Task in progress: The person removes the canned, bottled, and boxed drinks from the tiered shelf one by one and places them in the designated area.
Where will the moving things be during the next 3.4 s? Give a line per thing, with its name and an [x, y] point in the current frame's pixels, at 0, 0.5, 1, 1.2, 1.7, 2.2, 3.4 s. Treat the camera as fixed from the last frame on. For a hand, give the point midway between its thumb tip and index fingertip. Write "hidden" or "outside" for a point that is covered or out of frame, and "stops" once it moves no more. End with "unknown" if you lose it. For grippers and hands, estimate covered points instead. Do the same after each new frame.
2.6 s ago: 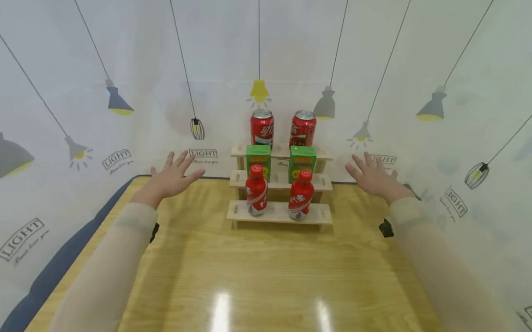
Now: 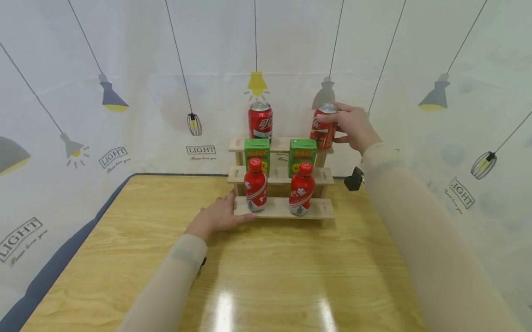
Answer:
red cola can: [324, 127] [360, 133] [398, 169] [396, 178] [394, 180] [398, 175] [398, 175]
right hand: [320, 111] [355, 116] [391, 151] [391, 160] [392, 164] [397, 134] [289, 87]

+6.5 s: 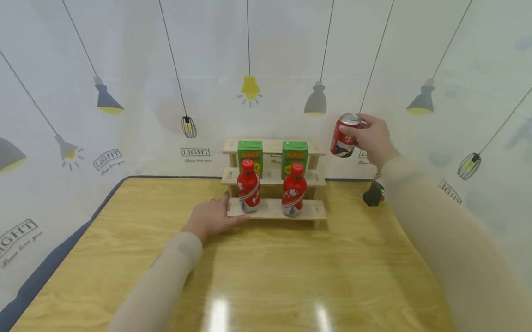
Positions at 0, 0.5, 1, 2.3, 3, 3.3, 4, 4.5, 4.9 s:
red cola can: [345, 136] [344, 165] [348, 180] [348, 181] [341, 183] stops
green drink carton: [294, 157] [294, 157] [294, 157] [294, 157] [294, 157] [294, 156] [296, 157] [302, 157] [311, 160]
right hand: [344, 121] [343, 150] [347, 164] [348, 167] [312, 134] [299, 142] [298, 143] [307, 144] [318, 146]

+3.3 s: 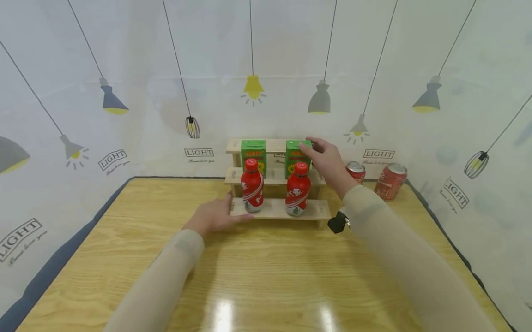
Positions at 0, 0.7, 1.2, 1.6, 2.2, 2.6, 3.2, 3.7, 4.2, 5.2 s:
green drink carton: [298, 156] [299, 157] [305, 157] [314, 160] [354, 166] [386, 174] [401, 199] [402, 202] [404, 207] [404, 207]
right hand: [302, 142] [301, 142] [310, 143] [322, 145] [364, 147] [394, 154] [406, 180] [408, 184] [413, 188] [412, 187]

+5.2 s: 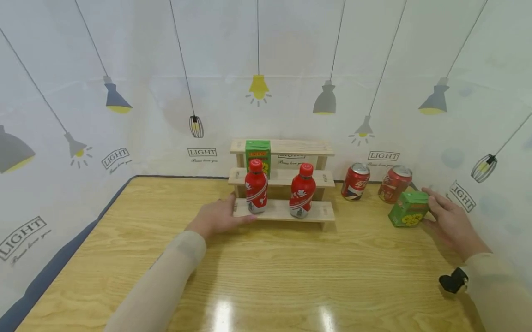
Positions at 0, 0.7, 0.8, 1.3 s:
right hand: [417, 190] [385, 121] [369, 113] [294, 112]

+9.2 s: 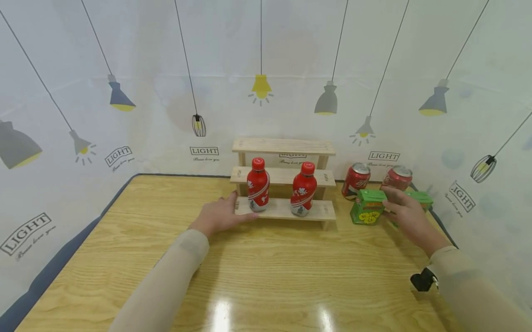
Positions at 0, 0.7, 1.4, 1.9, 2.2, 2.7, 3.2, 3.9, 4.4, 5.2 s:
red drink bottle: [303, 189] [303, 189] [303, 189] [303, 189] [303, 189] [311, 192] [375, 205] [431, 233] stops
right hand: [376, 190] [336, 164] [302, 177] [304, 176] [305, 176] [313, 179] [374, 192] [431, 215] stops

